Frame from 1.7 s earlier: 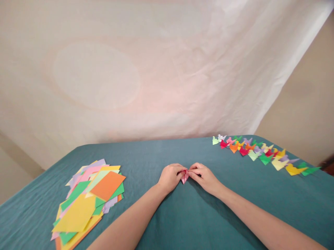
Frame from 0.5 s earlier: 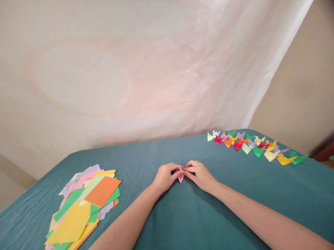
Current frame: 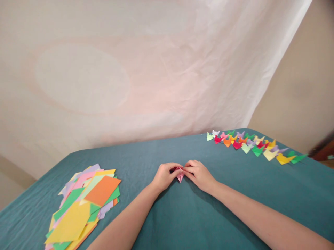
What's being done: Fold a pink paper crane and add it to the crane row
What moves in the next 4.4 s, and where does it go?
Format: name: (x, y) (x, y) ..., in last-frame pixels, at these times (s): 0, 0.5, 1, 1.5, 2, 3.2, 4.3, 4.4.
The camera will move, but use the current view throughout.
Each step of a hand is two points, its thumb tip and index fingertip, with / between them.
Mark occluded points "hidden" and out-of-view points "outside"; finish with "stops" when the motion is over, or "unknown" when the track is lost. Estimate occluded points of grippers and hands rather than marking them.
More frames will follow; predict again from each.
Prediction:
left hand: (181, 171)/(184, 169) (181, 171)/(184, 169) (181, 170)/(184, 169) (181, 174)/(186, 174) (181, 175)/(185, 176) (181, 173)/(185, 170) (179, 171)/(183, 168) (178, 171)/(183, 168)

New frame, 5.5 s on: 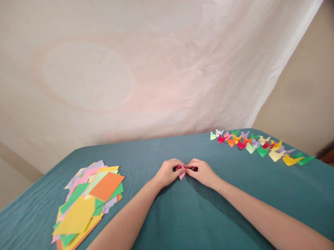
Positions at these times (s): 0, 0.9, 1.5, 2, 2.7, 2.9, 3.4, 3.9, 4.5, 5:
left hand: (184, 170)/(187, 169) (185, 173)/(188, 171) (185, 174)/(187, 175) (186, 176)/(188, 175) (186, 177)/(189, 176) (184, 176)/(189, 174) stops
right hand: (186, 170)/(184, 171) (189, 171)/(186, 173) (191, 171)/(187, 173) (192, 171)/(187, 172) (193, 172)/(188, 173) (193, 173)/(186, 174) (192, 174)/(185, 178) (191, 178)/(184, 182) (195, 172)/(187, 175) (193, 173)/(186, 176)

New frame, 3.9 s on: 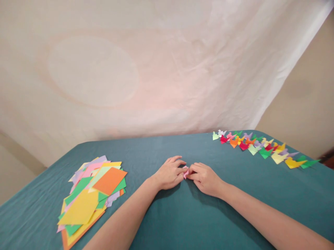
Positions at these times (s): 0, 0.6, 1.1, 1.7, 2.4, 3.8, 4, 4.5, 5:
left hand: (185, 174)/(190, 172) (184, 174)/(191, 172) (184, 173)/(190, 171) (184, 175)/(189, 174) (186, 179)/(190, 171) (185, 183)/(189, 171) (185, 184)/(189, 170) (183, 179)/(186, 168) (177, 171)/(183, 166)
right hand: (193, 176)/(186, 180) (197, 170)/(189, 173) (195, 172)/(188, 175) (190, 180)/(184, 184) (198, 172)/(187, 173) (192, 179)/(184, 182) (193, 177)/(183, 179) (189, 174)/(184, 172) (184, 169)/(181, 173)

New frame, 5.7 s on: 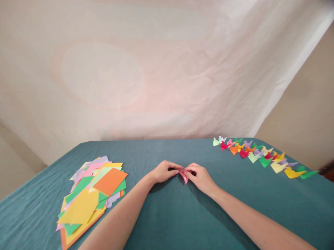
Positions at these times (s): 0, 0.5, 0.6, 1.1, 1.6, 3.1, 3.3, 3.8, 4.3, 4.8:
left hand: (180, 172)/(184, 170) (181, 173)/(185, 170) (181, 173)/(185, 170) (182, 174)/(185, 171) (182, 177)/(186, 171) (188, 176)/(187, 171) stops

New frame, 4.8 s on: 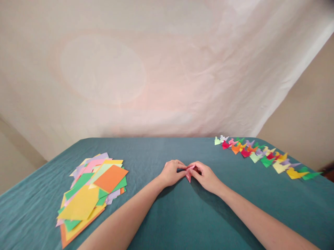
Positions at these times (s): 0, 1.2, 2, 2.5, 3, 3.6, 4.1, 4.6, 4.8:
right hand: (191, 170)/(188, 169) (190, 169)/(187, 171) (192, 167)/(188, 172) (190, 171)/(186, 170) (190, 174)/(185, 171) (189, 174)/(187, 174) stops

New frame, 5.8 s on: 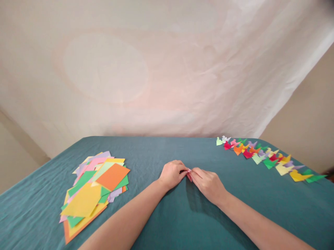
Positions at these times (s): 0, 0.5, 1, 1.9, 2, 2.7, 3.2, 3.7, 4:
left hand: (187, 171)/(190, 172) (186, 172)/(186, 174) (187, 173)/(185, 173) (188, 172)/(184, 173) (188, 172)/(184, 174) (185, 183)/(188, 176) (188, 185)/(191, 178) (188, 188)/(192, 178) (189, 189)/(192, 178)

